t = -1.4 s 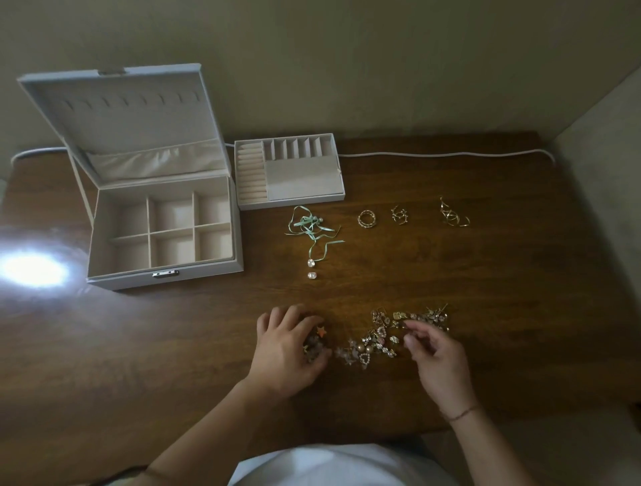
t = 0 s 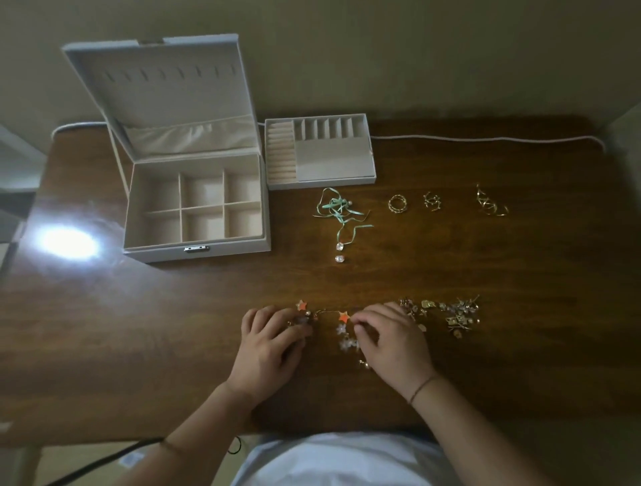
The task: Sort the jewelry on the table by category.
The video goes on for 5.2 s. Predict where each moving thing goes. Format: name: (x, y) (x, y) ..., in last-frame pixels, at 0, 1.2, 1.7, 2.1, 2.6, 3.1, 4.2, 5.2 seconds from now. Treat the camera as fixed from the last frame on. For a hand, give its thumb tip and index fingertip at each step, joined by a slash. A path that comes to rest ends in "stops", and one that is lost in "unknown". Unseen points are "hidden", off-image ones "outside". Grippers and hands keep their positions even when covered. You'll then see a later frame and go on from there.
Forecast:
dark purple earrings: hidden (371, 292) (404, 233) (398, 236) (384, 243) stops
orange star earring: (342, 318) (342, 318) (342, 318) (342, 318) (342, 318) (324, 319) (364, 323) hidden
left hand: (302, 338)/(308, 329) (302, 340)/(306, 335) (310, 335)/(312, 324) (310, 334)/(312, 324) (303, 335)/(306, 315) (309, 310)/(308, 293) (305, 309)/(306, 290) (382, 325)/(386, 317)
right hand: (357, 325)/(351, 320) (378, 293)/(376, 292) (405, 235)/(398, 226) (403, 243)/(398, 223) (381, 244)/(382, 230) (329, 312)/(326, 304) (366, 321)/(356, 315) (391, 307)/(389, 315)

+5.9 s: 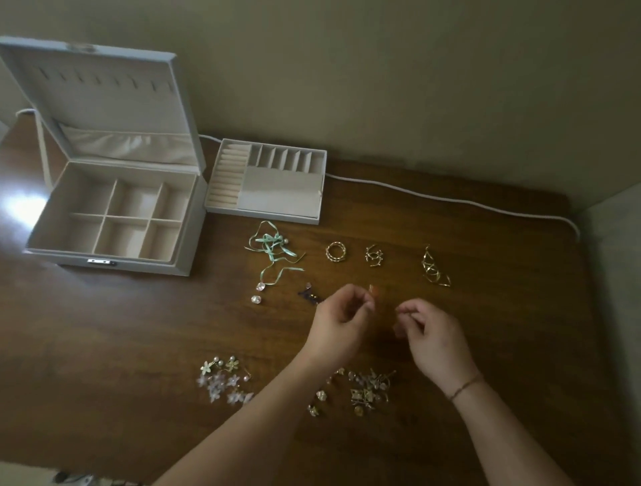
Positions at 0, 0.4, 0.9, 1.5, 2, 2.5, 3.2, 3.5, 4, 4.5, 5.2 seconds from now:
orange star earring: (398, 326) (396, 319) (367, 316) (356, 301) stops
orange star earring: (372, 293) (376, 303) (352, 294) stops
white flower and pearl earrings: (220, 366) (220, 366) (220, 366) (220, 366) (220, 366) (203, 360) (170, 329) (169, 329) (181, 328) (175, 324) (173, 345)
left hand: (369, 304)/(374, 307) (368, 328)/(374, 314) (248, 323)/(260, 313) (201, 372)/(207, 353) (192, 376)/(193, 364) (175, 355)/(186, 353) (140, 311)/(152, 309) (130, 314)/(146, 307) (138, 315)/(152, 318) (109, 319)/(134, 320) (122, 353)/(134, 338)
right hand: (399, 315)/(391, 310) (393, 310)/(383, 309) (376, 314)/(365, 297) (253, 350)/(249, 335) (218, 371)/(220, 373) (222, 372)/(220, 362) (160, 352)/(158, 328) (125, 367)/(157, 334) (165, 359)/(154, 359) (153, 359)/(141, 356) (119, 359)/(136, 327)

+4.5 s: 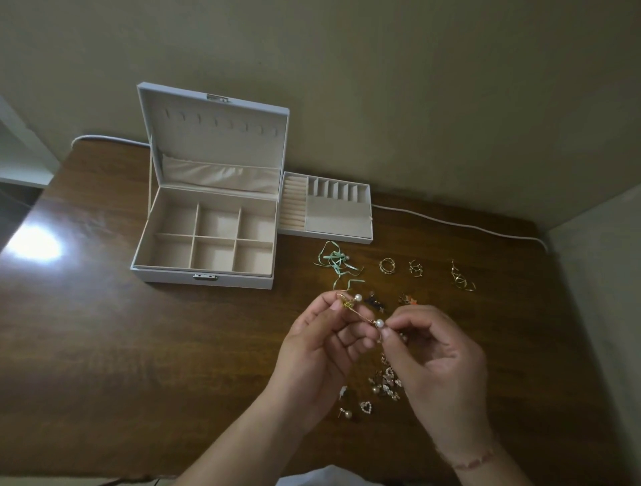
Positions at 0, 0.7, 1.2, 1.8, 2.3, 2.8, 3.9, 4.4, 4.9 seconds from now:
white flower and pearl earrings: (363, 311) (375, 323) (384, 324) (382, 331) (383, 325) (383, 338) hidden (453, 366) (447, 306)
left hand: (346, 303)/(357, 303) (362, 325)/(370, 314) (382, 328)/(384, 341) (388, 333)/(392, 345) (376, 324)/(381, 342) (377, 333)/(382, 348) (458, 406)/(455, 399) (457, 392)/(460, 391) (457, 384)/(460, 383)
right hand: (382, 328)/(385, 324) (390, 322)/(395, 301) (398, 325)/(403, 300) (389, 338)/(394, 312) (384, 349)/(393, 312) (388, 345)/(392, 312) unknown

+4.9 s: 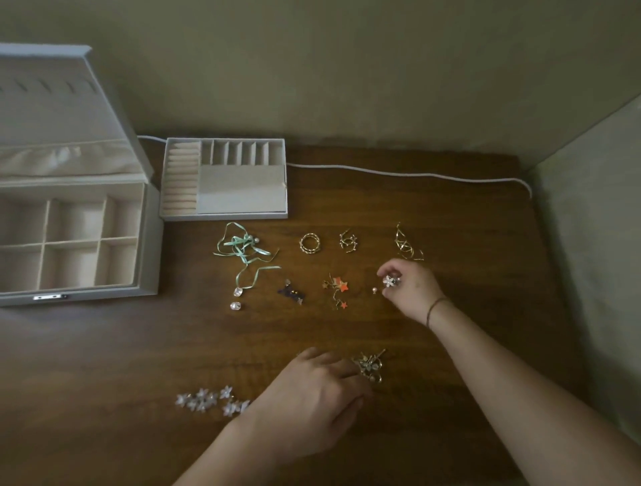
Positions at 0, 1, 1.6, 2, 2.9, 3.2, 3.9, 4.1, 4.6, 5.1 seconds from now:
lilac flower earring: (193, 401) (193, 401) (201, 400) (206, 400) (238, 357) (323, 364) (420, 278) stops
lilac flower earring: (233, 404) (233, 404) (233, 404) (234, 404) (288, 365) (322, 355) (419, 280) (417, 289) stops
left hand: (359, 404)/(367, 400) (316, 393)/(330, 388) (216, 386)/(230, 363) (187, 399)/(200, 381) (223, 364)/(232, 364) (295, 407)/(312, 393) (346, 387)/(355, 384) (345, 383)/(354, 378) (314, 381)/(324, 348) (312, 404)/(324, 376)
right hand: (384, 290)/(374, 275) (372, 289)/(365, 273) (317, 393)/(304, 377) (219, 412)/(222, 381) (293, 358)/(268, 358) (339, 336)/(303, 343) (416, 285)/(407, 271) (420, 291)/(416, 270) (404, 310)/(402, 291) (386, 386)/(384, 369)

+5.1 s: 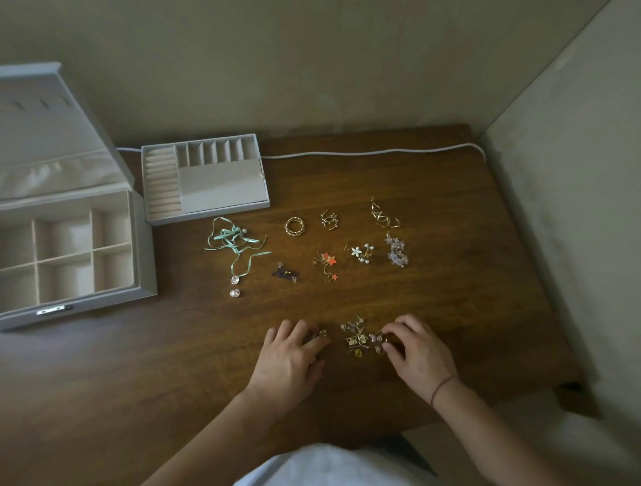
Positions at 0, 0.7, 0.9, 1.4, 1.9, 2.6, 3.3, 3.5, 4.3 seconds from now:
small chunky metal hoop earrings: (380, 341) (383, 350) (384, 350) (399, 362) (293, 321) (240, 322) (229, 319) stops
left hand: (320, 369)/(327, 342) (352, 368)/(368, 329) (351, 374)/(369, 337) (364, 390)/(375, 337) (351, 418)/(358, 375) (304, 410)/(318, 390) (277, 349)/(284, 332) (249, 330)/(259, 318) (292, 386)/(298, 373)
right hand: (383, 340)/(380, 327) (383, 353)/(378, 338) (381, 350)/(376, 336) (392, 362)/(388, 357) (295, 325)/(293, 323) (246, 316)/(236, 308) (395, 349)/(391, 333) (395, 348)/(394, 350) (390, 352)/(386, 355)

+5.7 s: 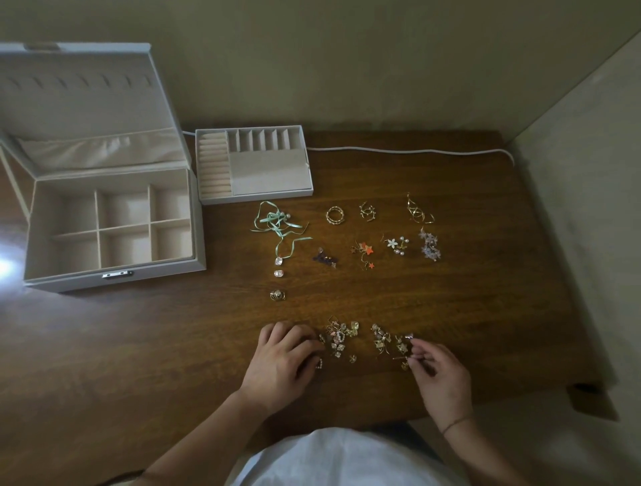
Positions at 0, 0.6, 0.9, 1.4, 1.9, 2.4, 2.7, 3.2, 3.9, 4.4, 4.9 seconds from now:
long silver crystal earring: (412, 340) (380, 289) (384, 303) (380, 310) (383, 315) (371, 326) (368, 325) (371, 328) (345, 277) (331, 284) (332, 285)
long silver crystal earring: hidden hidden hidden hidden (386, 324) (373, 335) (368, 339) (340, 307) (332, 292) stops
left hand: (316, 358)/(322, 348) (315, 355)/(321, 346) (315, 355)/(320, 345) (314, 354)/(320, 345) (317, 357)/(321, 345) (366, 337)/(369, 322) (369, 347)/(372, 331) (341, 312)/(343, 301) (311, 305)/(311, 294) (301, 336)/(304, 328) (314, 355)/(315, 343)
right hand: (409, 362)/(409, 340) (384, 307)/(380, 291) (388, 326)/(383, 308) (379, 329)/(378, 317) (388, 325)/(387, 314) (377, 335)/(374, 322) (372, 340)/(368, 326) (371, 344)/(365, 332) (351, 282)/(347, 274) (353, 287)/(345, 281) (359, 353)/(354, 337)

